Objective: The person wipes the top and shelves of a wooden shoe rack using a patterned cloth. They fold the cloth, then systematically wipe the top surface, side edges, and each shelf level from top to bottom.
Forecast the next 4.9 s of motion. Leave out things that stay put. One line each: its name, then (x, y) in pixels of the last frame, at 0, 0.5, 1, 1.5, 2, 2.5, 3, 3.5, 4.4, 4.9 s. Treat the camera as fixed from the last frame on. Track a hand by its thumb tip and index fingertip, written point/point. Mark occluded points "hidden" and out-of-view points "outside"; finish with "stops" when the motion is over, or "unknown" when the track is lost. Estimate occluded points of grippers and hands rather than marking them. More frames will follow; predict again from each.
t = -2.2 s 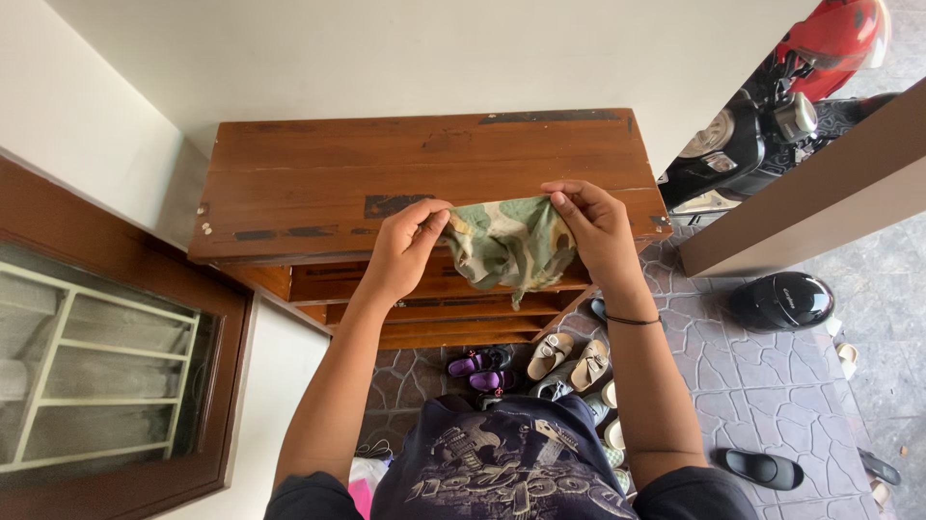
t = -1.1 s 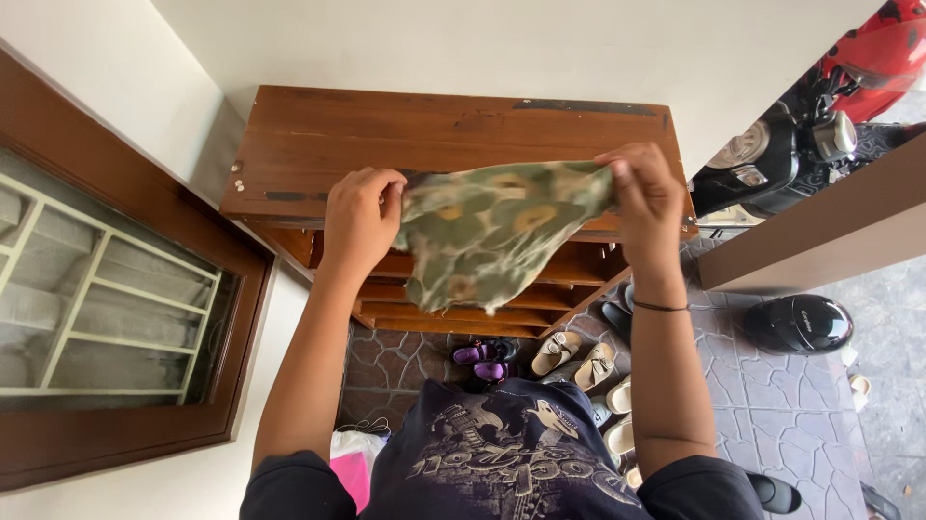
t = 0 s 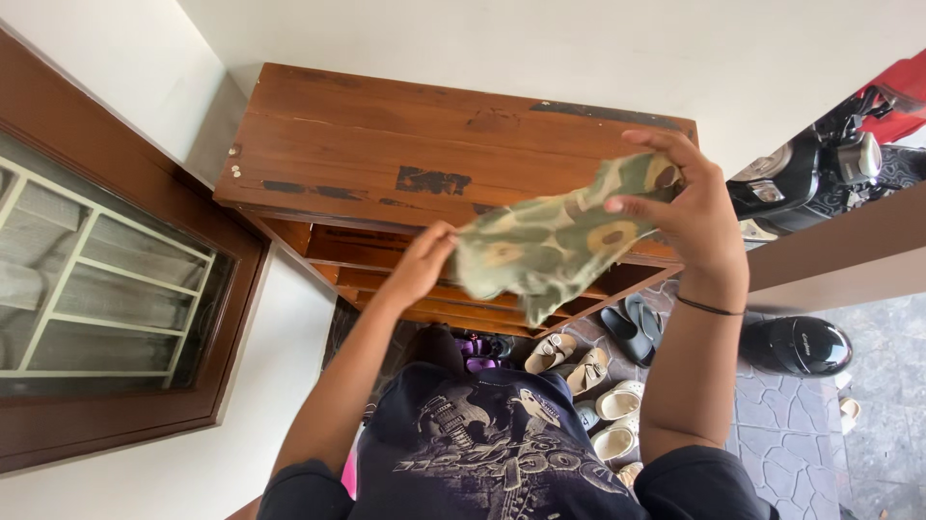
green floral patterned cloth: (553, 243) (496, 196) (464, 142) (467, 153) (474, 154) (480, 175) (459, 166) (466, 165) (496, 174) (519, 185)
left hand: (457, 238)/(464, 246) (378, 148)/(385, 145) (386, 56)/(384, 56) (483, 148)/(479, 134) (477, 230)/(480, 224) (467, 268)/(467, 261) (445, 269)/(442, 257) (442, 272)/(442, 263) (469, 278)/(464, 258) (474, 288)/(481, 288)
right hand: (608, 208)/(630, 148) (626, 116)/(614, 130) (607, 63)/(601, 74) (585, 94)/(601, 101) (645, 136)/(637, 148) (658, 184)/(664, 182) (529, 89)/(535, 67) (545, 117)/(550, 101) (612, 160)/(621, 158) (649, 183)/(655, 177)

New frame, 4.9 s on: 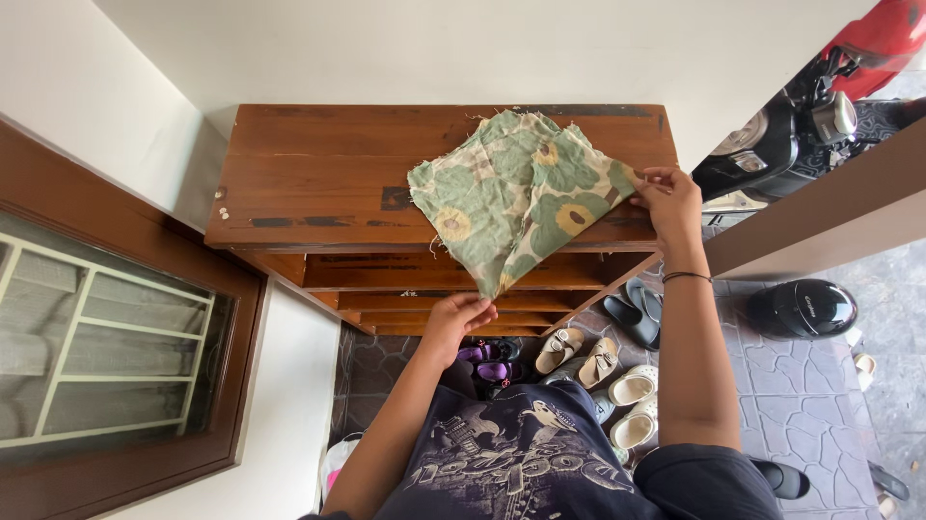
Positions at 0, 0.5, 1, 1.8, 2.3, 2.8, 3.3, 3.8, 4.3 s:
green floral patterned cloth: (514, 195) (524, 184) (497, 173) (504, 162) (495, 164) (481, 165) (494, 118) (496, 192) (497, 217)
left hand: (483, 300)/(489, 299) (450, 243)/(455, 239) (395, 177)/(404, 182) (493, 156)/(482, 145) (486, 144)/(478, 133) (472, 131)/(468, 88) (461, 84)/(457, 72) (469, 239)/(468, 238) (479, 280)/(486, 257)
right hand: (639, 179)/(645, 172) (640, 131)/(642, 122) (554, 86)/(556, 83) (511, 203)/(524, 177) (506, 210)/(510, 188) (539, 187)/(553, 146) (540, 87)/(536, 64) (544, 224)/(540, 217) (559, 263)/(551, 241)

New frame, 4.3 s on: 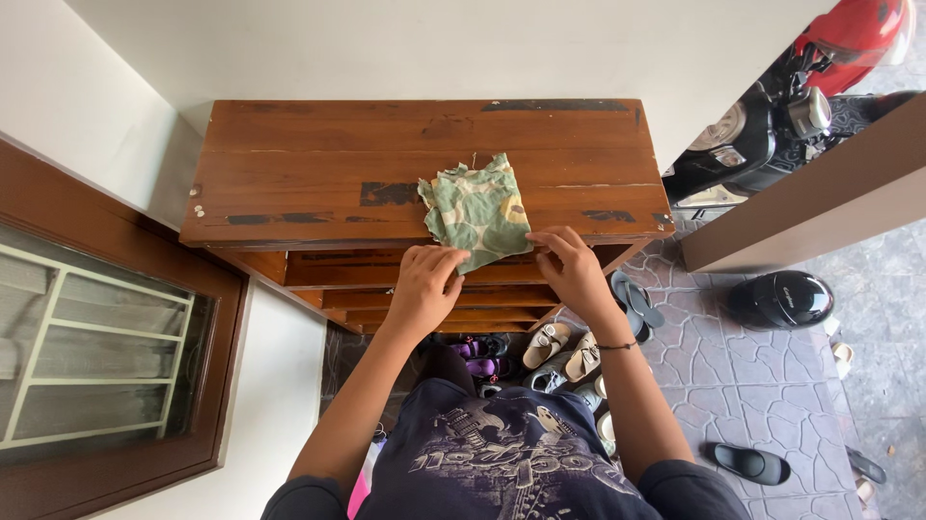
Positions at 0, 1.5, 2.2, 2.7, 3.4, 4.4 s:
green floral patterned cloth: (477, 212) (489, 181) (506, 203) (504, 198) (486, 200) (581, 167)
left hand: (461, 276)/(466, 253) (469, 192)/(473, 184) (472, 207)/(475, 201) (471, 198)/(460, 177) (410, 173)/(403, 161) (362, 169)/(352, 168)
right hand: (540, 258)/(531, 236) (502, 206)/(510, 166) (539, 220)/(551, 215) (535, 202)/(554, 185) (470, 226)/(459, 194) (566, 188)/(570, 151)

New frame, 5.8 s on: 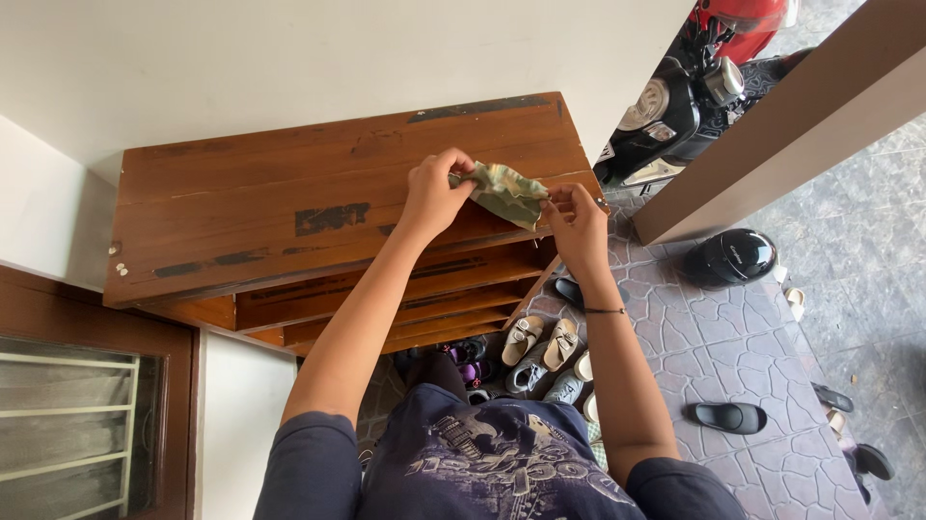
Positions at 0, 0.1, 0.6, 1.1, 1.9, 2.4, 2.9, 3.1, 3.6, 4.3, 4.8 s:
green floral patterned cloth: (506, 194) (508, 192) (492, 199) (520, 174) (435, 199) (462, 187) (541, 193) (536, 182) (476, 224) (398, 241) (524, 192)
left hand: (474, 182)/(470, 175) (482, 175)/(477, 166) (476, 187)/(470, 168) (317, 210)/(292, 191) (294, 225)/(270, 215) stops
right hand: (544, 203)/(551, 196) (544, 200)/(551, 191) (494, 210)/(499, 176) (527, 200)/(524, 175) (430, 230)/(422, 199) (448, 221)/(455, 191) (539, 214)/(544, 190) (524, 203)/(528, 177) (484, 250)/(472, 229) (414, 269)/(392, 248) (523, 213)/(517, 195)

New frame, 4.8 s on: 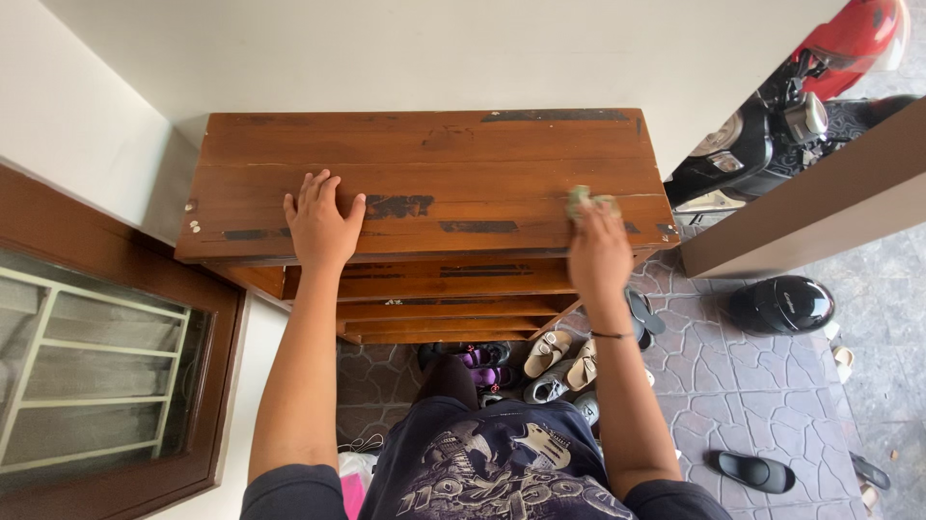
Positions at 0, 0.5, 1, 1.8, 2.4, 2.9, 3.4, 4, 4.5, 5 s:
green floral patterned cloth: (590, 204) (497, 190) (493, 173) (527, 188) (630, 173) (457, 210) (639, 193) (514, 175) (574, 139) (514, 153)
right hand: (585, 224)/(582, 205) (518, 220)/(506, 191) (512, 212)/(511, 187) (530, 215)/(521, 186) (625, 191)/(621, 179) (470, 232)/(455, 211) (638, 207)/(631, 193) (529, 192)/(519, 180) (576, 162)/(572, 136) (526, 171)/(510, 150)

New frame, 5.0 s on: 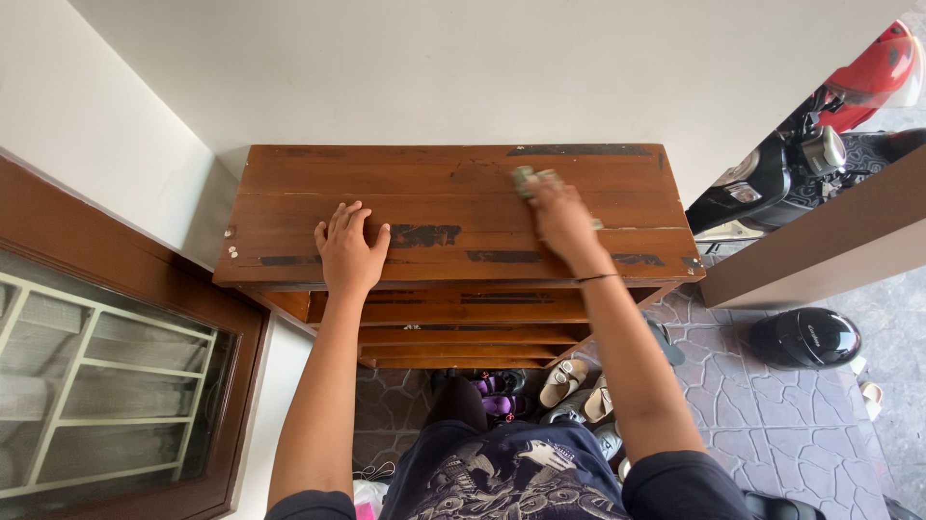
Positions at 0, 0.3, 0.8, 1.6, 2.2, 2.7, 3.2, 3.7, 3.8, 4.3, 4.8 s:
green floral patterned cloth: (534, 182) (640, 186) (575, 203) (591, 221) (614, 226) (612, 191) (673, 232) (531, 239) (554, 240) (564, 239) (548, 238)
right hand: (546, 199)/(530, 180) (631, 196)/(629, 181) (576, 221)/(569, 201) (589, 237)/(581, 217) (620, 246)/(601, 226) (627, 207)/(601, 192) (676, 257)/(663, 233) (540, 268)/(526, 239) (570, 269)/(557, 239) (569, 270)/(561, 240) (562, 265)/(546, 239)

